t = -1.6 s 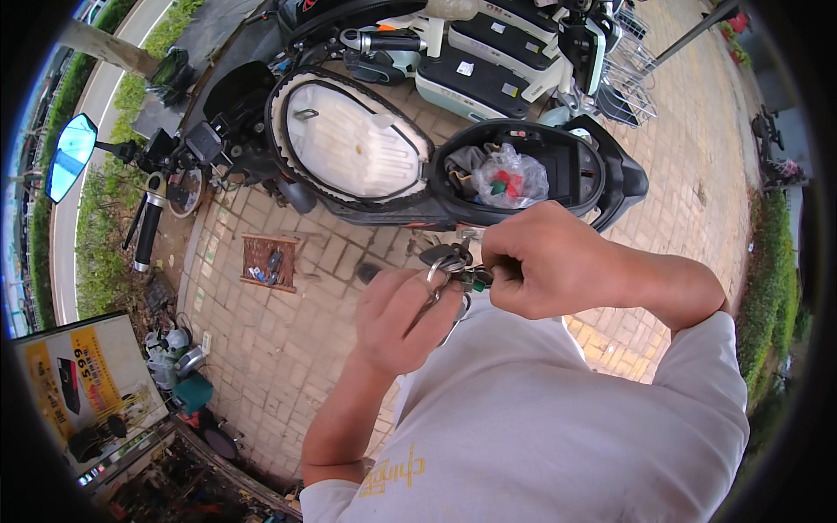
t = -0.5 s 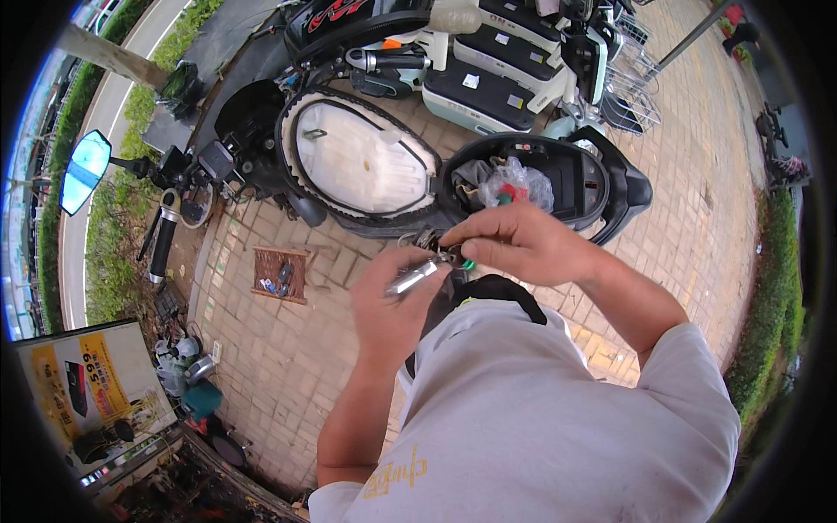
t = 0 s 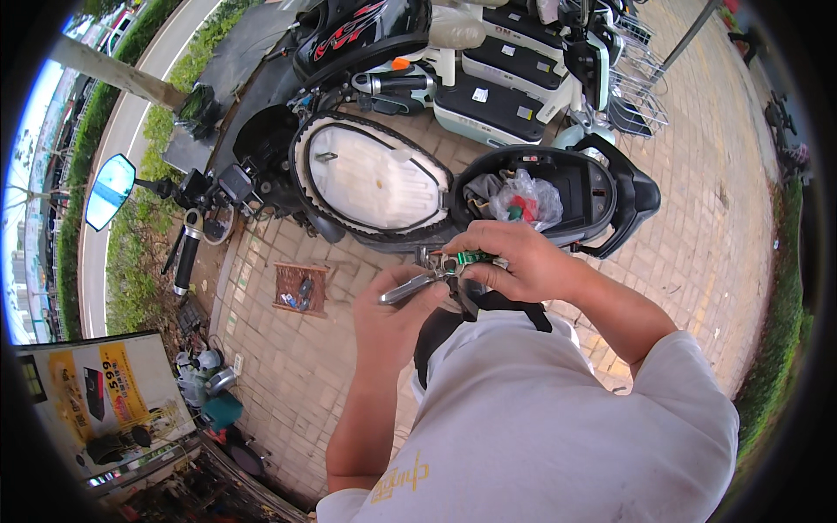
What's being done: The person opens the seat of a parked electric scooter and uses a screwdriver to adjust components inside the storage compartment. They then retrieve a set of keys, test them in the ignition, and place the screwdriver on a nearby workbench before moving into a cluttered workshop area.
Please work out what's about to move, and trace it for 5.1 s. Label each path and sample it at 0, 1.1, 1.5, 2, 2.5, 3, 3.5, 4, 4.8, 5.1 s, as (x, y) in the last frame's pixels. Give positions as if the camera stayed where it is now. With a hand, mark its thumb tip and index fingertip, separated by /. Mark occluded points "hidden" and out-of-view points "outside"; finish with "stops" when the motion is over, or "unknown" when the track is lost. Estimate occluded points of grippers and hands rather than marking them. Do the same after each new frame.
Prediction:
bunch of keys with metal clip: (434, 272) (468, 259) (413, 241) (372, 250) (382, 273) (400, 270) (405, 275) (398, 258) (399, 268) (370, 267)
green-handled screwdriver: (471, 259) hidden hidden (504, 235) (457, 246) (477, 223) (475, 271) (479, 269) (461, 270) (409, 274)
left hand: (442, 283)/(426, 273) (484, 263)/(472, 253) (431, 251)/(426, 245) (353, 256)/(357, 244) (332, 272)/(362, 258) (346, 272)/(387, 257) (375, 267)/(385, 266) (391, 247)/(390, 246) (362, 249)/(391, 256) (337, 263)/(361, 268)
right hand: (467, 276)/(448, 251) (494, 260)/(485, 253) (497, 192)/(465, 208) (484, 251)/(485, 243) (438, 282)/(425, 235) (449, 230)/(442, 230) (452, 303)/(435, 280) (444, 290)/(441, 257) (427, 291)/(427, 245) (381, 284)/(372, 248)

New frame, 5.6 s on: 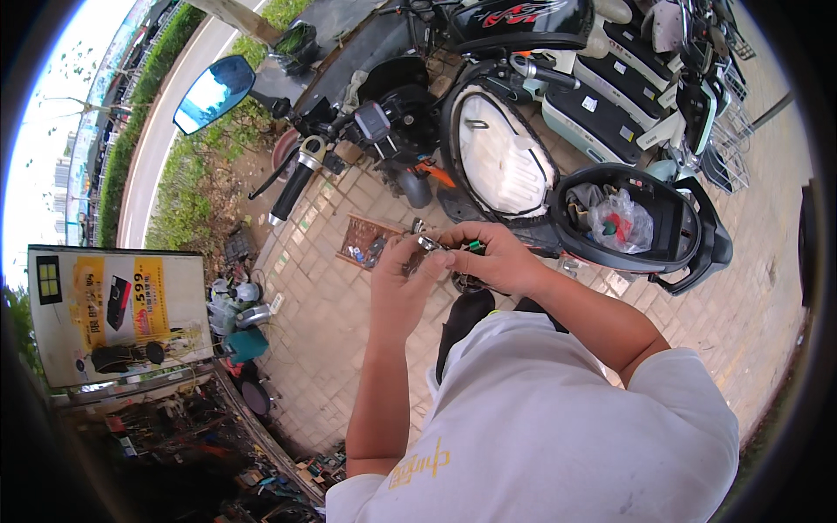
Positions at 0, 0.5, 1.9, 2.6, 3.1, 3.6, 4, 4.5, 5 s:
bunch of keys with metal clip: (426, 246) (360, 229) (342, 274) (359, 299) (357, 296) (356, 295) (351, 288) (385, 277) (479, 277)
green-handled screwdriver: (473, 246) (437, 236) hidden hidden hidden hidden hidden (436, 239) (531, 287)
left hand: (437, 255)/(434, 239) (322, 222)/(344, 217) (329, 254)/(341, 251) (345, 285)/(355, 280) (340, 287)/(348, 280) (340, 288)/(345, 278) (347, 292)/(347, 271) (377, 272)/(389, 260) (474, 266)/(487, 266)
right hand: (445, 258)/(435, 249) (411, 239)/(413, 231) (409, 139)/(413, 140) (444, 115)/(445, 103) (442, 109)/(448, 107) (443, 112)/(446, 106) (444, 109)/(447, 106) (434, 219)/(426, 214) (521, 267)/(513, 261)

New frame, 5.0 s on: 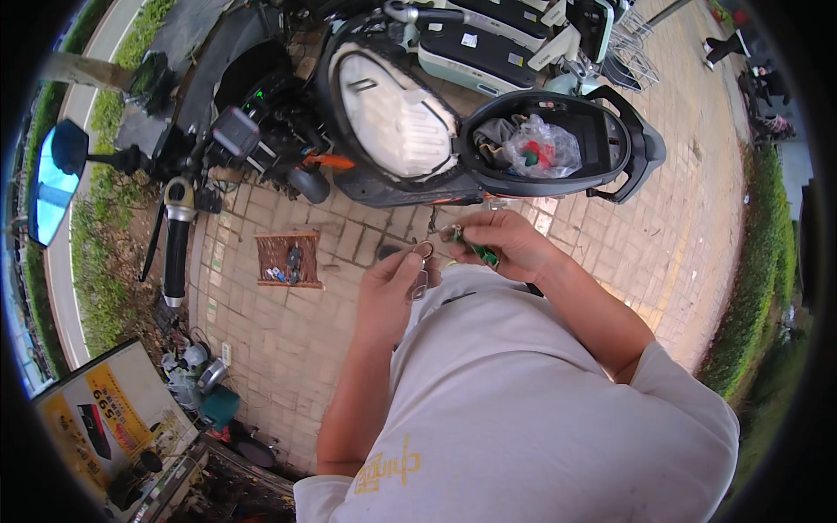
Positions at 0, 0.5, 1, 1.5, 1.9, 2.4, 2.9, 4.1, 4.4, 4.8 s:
bunch of keys with metal clip: (422, 265) (604, 240) (665, 194) (710, 185) (716, 179) (677, 163) (585, 110) (570, 63) (570, 63) hidden
green-handled screwdriver: (484, 254) (547, 233) (599, 208) (608, 221) (608, 222) hidden hidden (548, 175) (546, 164) (461, 43)
black scooter seat with white underside: (391, 111) (391, 111) (391, 111) (391, 111) (391, 111) (391, 111) (391, 111) (384, 128) (388, 132) (385, 135)
left hand: (413, 256)/(426, 249) (482, 246)/(503, 249) (533, 202)/(550, 207) (558, 205)/(562, 210) (558, 204)/(560, 213) (548, 212)/(544, 212) (483, 229)/(475, 228) (340, 140)/(295, 129) (353, 150)/(305, 128) (339, 152)/(308, 130)
right hand: (465, 237)/(453, 232) (556, 229)/(537, 224) (585, 207)/(577, 205) (591, 215)/(590, 204) (591, 217)/(591, 206) (578, 199)/(570, 196) (547, 131)/(544, 130) (548, 182)/(550, 173) (545, 172)/(547, 159) (462, 27)/(456, 32)

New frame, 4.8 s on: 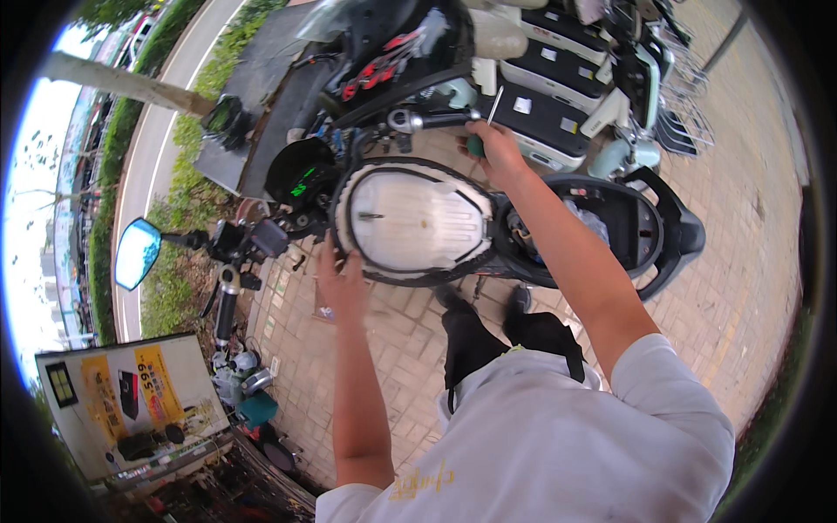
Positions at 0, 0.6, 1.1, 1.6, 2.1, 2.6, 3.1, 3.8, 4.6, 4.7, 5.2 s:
green-handled screwdriver: (477, 141) (654, 214) (658, 213) (661, 212) (541, 328) (422, 344) (357, 300) (313, 372) hidden hidden hidden
black scooter seat with white underside: (416, 222) (545, 217) (565, 213) stops
black electronic module with wires and connectors: (344, 306) (344, 306) (344, 306) (344, 306) (344, 306) (344, 306) (345, 307) (301, 373) (283, 503) (291, 511) outside
left hand: (355, 254)/(332, 232) (608, 276)/(614, 231) (484, 334)/(474, 315) (508, 419)/(498, 391) outside (360, 503)/(361, 502) (484, 502)/(489, 499) (311, 392)/(320, 386) (278, 508)/(276, 501) (288, 516)/(287, 510) outside/(292, 521)
right hand: (477, 125)/(474, 128) (641, 188)/(631, 188) (661, 232)/(667, 243) (657, 193)/(656, 198) (523, 318)/(527, 321) (408, 342)/(412, 341) (361, 301)/(357, 295) (312, 383)/(318, 373) outside outside outside

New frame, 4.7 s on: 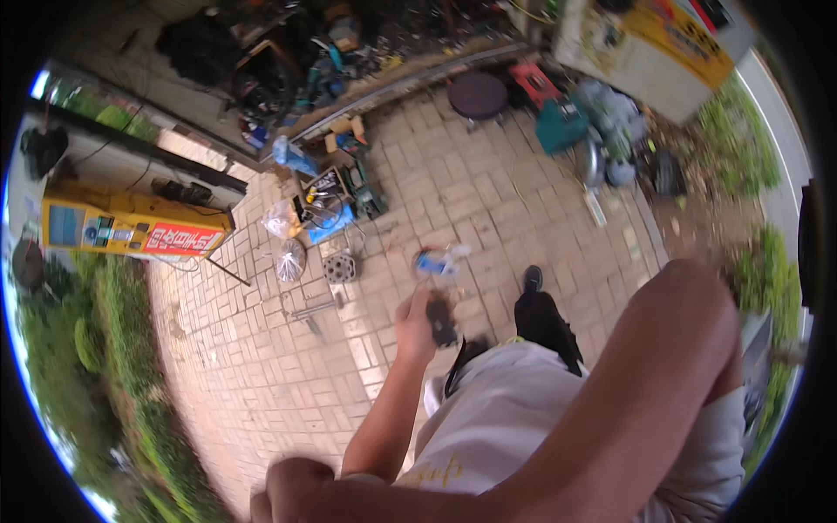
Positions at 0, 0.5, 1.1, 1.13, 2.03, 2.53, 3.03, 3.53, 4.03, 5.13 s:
green-handled screwdriver: hidden hidden (362, 110) (364, 102) outside outside outside hidden hidden hidden
black electronic module with wires and connectors: (441, 318) (390, 233) (362, 130) (360, 121) (333, 48) (325, 41) (322, 26) outside outside outside
left hand: (424, 283)/(444, 293) (380, 277)/(406, 270) (371, 125)/(373, 134) (368, 114)/(371, 123) (325, 38)/(330, 38) (318, 31)/(325, 32) (314, 17)/(320, 19) outside outside outside
right hand: (325, 471)/(297, 470) (396, 229)/(379, 223) (374, 117)/(354, 107) (372, 108)/(354, 97) outside outside outside outside outside outside

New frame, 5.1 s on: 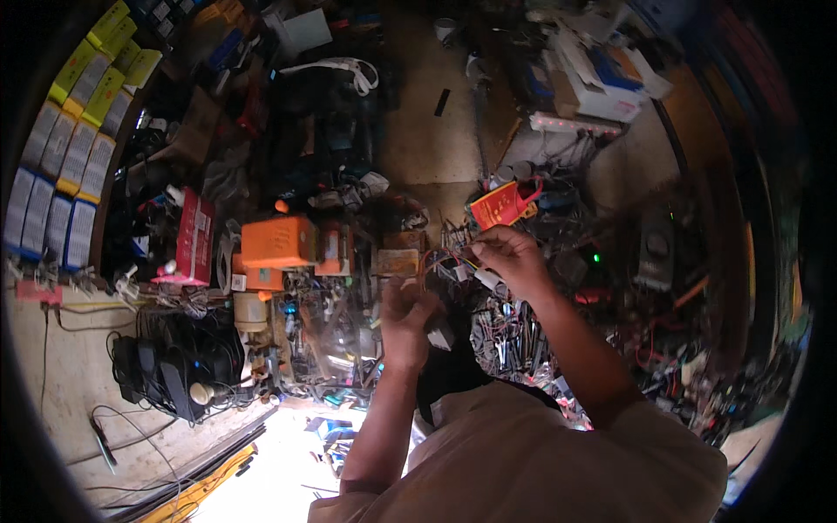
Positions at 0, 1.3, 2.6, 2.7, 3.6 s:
black electronic module with wires and connectors: (438, 327) (402, 8) hidden hidden hidden
left hand: (432, 293)/(422, 272) (403, 7)/(406, 11) outside outside outside
right hand: (476, 249)/(474, 247) (413, 2)/(411, 6) outside outside outside

